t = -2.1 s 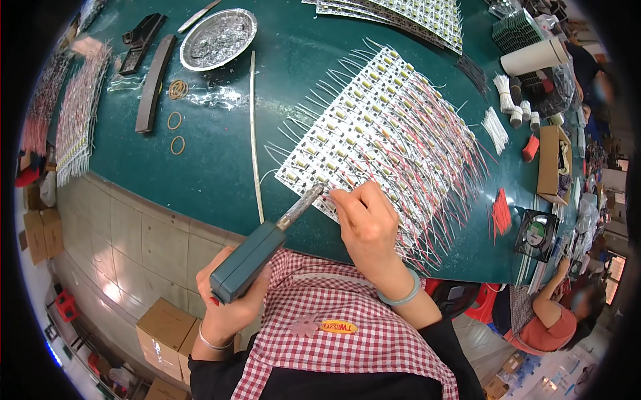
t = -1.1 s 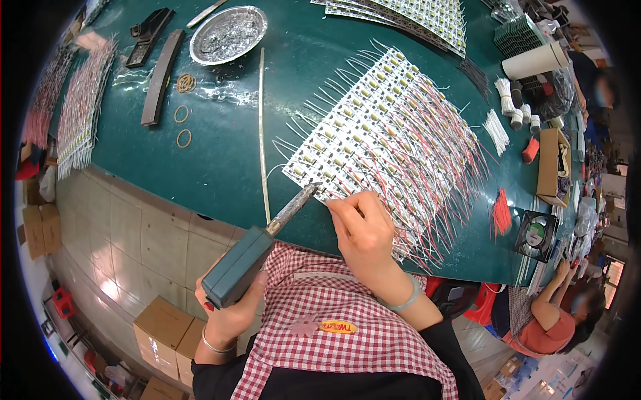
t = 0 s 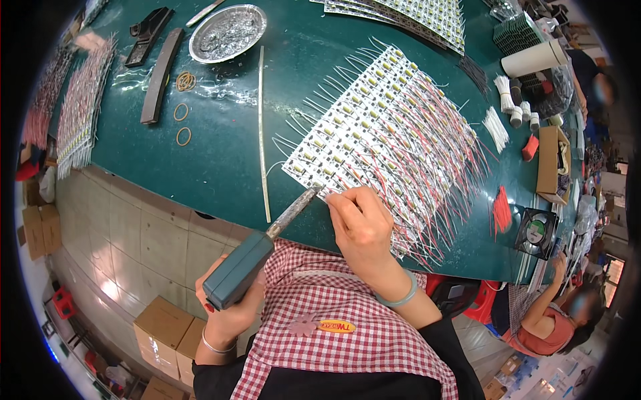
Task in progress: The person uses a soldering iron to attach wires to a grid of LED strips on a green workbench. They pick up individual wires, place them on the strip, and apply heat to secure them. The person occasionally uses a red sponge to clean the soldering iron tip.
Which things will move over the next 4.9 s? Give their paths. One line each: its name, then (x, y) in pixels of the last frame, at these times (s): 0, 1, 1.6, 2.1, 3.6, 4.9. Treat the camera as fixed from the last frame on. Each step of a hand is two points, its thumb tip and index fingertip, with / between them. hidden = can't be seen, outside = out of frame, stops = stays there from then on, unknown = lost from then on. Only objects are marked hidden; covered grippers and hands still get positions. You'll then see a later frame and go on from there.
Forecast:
dark teal soldering gun: (250, 259) (116, 125) (127, 105) (122, 117) stops
long thin white stick: (261, 135) (261, 135) (261, 135) (264, 127) (254, 221) (286, 174)
left hand: (259, 277)/(252, 264) (121, 131)/(128, 128) (123, 118)/(103, 124) (255, 154)/(233, 157) (237, 270)/(238, 272) (250, 230)/(248, 228)
right hand: (333, 205)/(333, 198) (422, 215)/(427, 211) (477, 93)/(482, 75) outside/(505, 398) (294, 158)/(289, 146) (349, 171)/(347, 154)

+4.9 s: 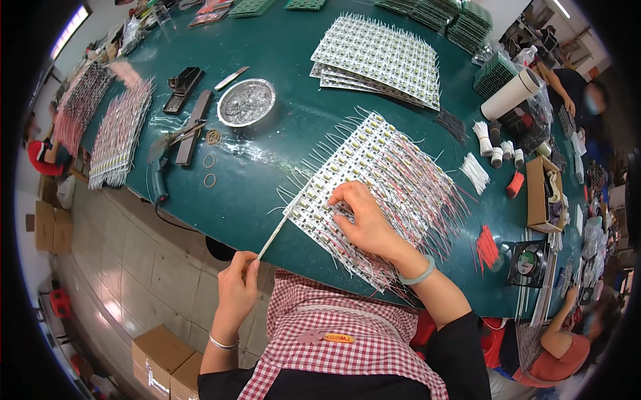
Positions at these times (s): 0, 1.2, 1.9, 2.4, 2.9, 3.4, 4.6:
long thin white stick: (285, 217) (289, 213) (295, 202) (294, 197) (291, 191) (304, 186) (311, 177)
left hand: (255, 261)/(254, 259) (258, 252)/(258, 250) (265, 242)/(265, 239) (265, 234)/(265, 233) (263, 228)/(264, 226) (272, 223)/(272, 219) (281, 211)/(282, 205)
right hand: (339, 218)/(335, 204) (337, 222)/(334, 212) (336, 223)/(333, 214) (337, 223)/(333, 217) stops

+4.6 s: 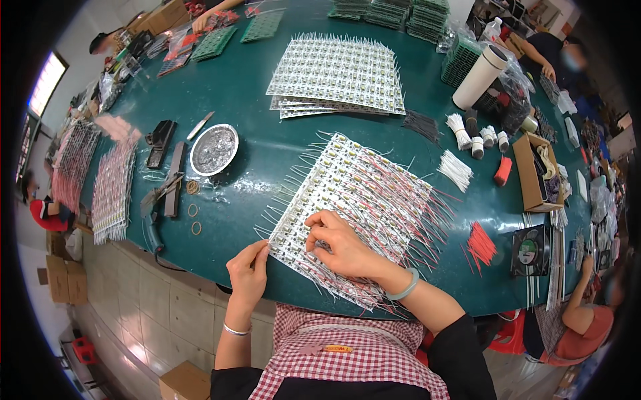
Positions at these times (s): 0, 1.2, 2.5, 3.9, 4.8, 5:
long thin white stick: (288, 208) (294, 212) (305, 217) (313, 208) (292, 205) (290, 205)
left hand: (264, 246)/(264, 240) (270, 251)/(274, 235) (276, 269)/(286, 242) (283, 273)/(296, 230) (256, 268)/(270, 231) (256, 268)/(269, 230)
right hand: (317, 251)/(313, 249) (330, 241)/(322, 241) (348, 181)/(330, 179) (334, 200)/(321, 195) (358, 192)/(342, 178) (359, 193)/(342, 178)

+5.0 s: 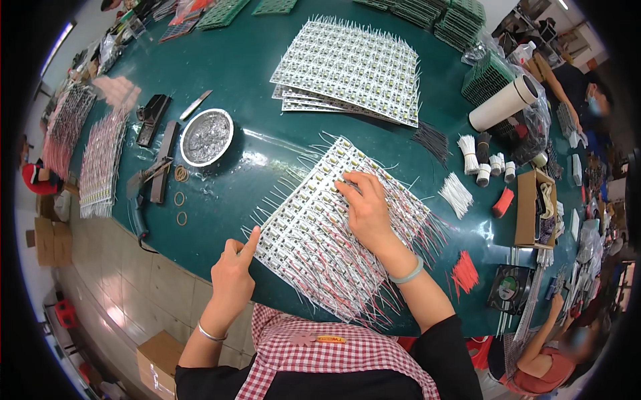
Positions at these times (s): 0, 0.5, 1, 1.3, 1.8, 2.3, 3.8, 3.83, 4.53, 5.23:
long thin white stick: (280, 204) (284, 202) (270, 201) (274, 197) (272, 197) (274, 198) (305, 179) (306, 178) (314, 171) (321, 160)
left hand: (240, 265)/(257, 229) (249, 258)/(261, 228) (243, 257)/(251, 228) (245, 256)/(254, 227) (247, 253)/(253, 228) (248, 255)/(255, 229) (268, 241)/(281, 208) (269, 240)/(282, 207) (278, 216)/(293, 193) (286, 215)/(297, 190)
right hand: (354, 201)/(339, 185) (352, 189)/(342, 178) (324, 173)/(325, 166) (326, 171)/(326, 167) (330, 164)/(332, 165) (329, 166)/(332, 166) (366, 166)/(362, 168) (366, 166)/(362, 168) (365, 165)/(360, 167) (387, 162)/(379, 163)

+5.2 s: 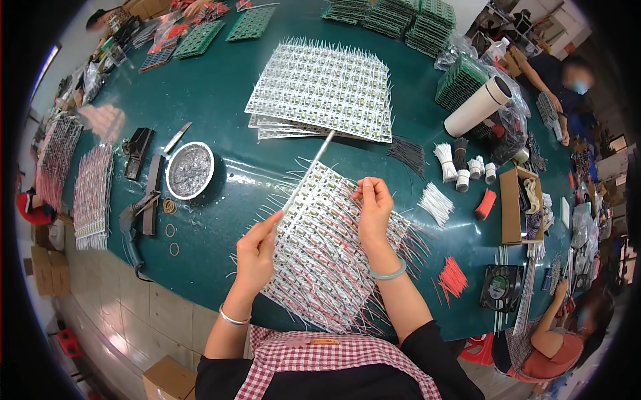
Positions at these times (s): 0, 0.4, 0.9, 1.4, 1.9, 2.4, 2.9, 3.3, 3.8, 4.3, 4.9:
dark teal soldering gun: (127, 220) (127, 220) (127, 220) (127, 220) (127, 220) (127, 220) (127, 220) (127, 220) (127, 220) (137, 209) (124, 207)
long thin white stick: (299, 186) (320, 204) (333, 214) (316, 192) (318, 195) (296, 186) (245, 189) (237, 201) stops
left hand: (272, 239)/(280, 215) (282, 243)/(298, 221) (288, 242)/(306, 224) (282, 240)/(297, 213) (290, 247)/(298, 214) (271, 241)/(280, 211) (228, 234)/(235, 206) (284, 269)/(279, 240) (312, 309)/(309, 281) (135, 222)/(123, 214) (122, 213)/(119, 222)
right hand: (365, 180)/(357, 182) (362, 181)/(359, 172) (353, 174)/(334, 159) (349, 177)/(329, 168) (341, 186)/(331, 176) (335, 203)/(334, 176) (315, 246)/(314, 212) (331, 252)/(339, 213) (386, 258)/(397, 234) (445, 281)/(454, 273) (447, 283)/(451, 276)

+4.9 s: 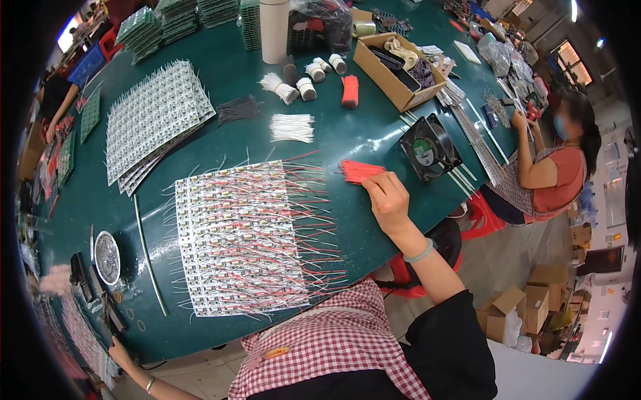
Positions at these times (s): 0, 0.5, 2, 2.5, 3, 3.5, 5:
dark teal soldering gun: (110, 328) (111, 324) hidden (149, 255) (165, 237) (168, 233) (167, 250)
small bunch of red wires: (361, 174) (363, 175) (244, 139) (199, 187) (200, 188) (199, 187) (198, 197)
left hand: (113, 334)/(118, 343) (124, 341)/(123, 342) (92, 386)/(80, 369) (178, 273)/(157, 258) (186, 250)/(176, 245) (187, 246)/(179, 242) (186, 262)/(177, 255)
right hand: (371, 187)/(367, 178) (372, 185)/(371, 178) (260, 136)/(254, 136) (217, 187)/(200, 180) (216, 191)/(202, 180) (217, 191)/(202, 179) (216, 201)/(200, 188)

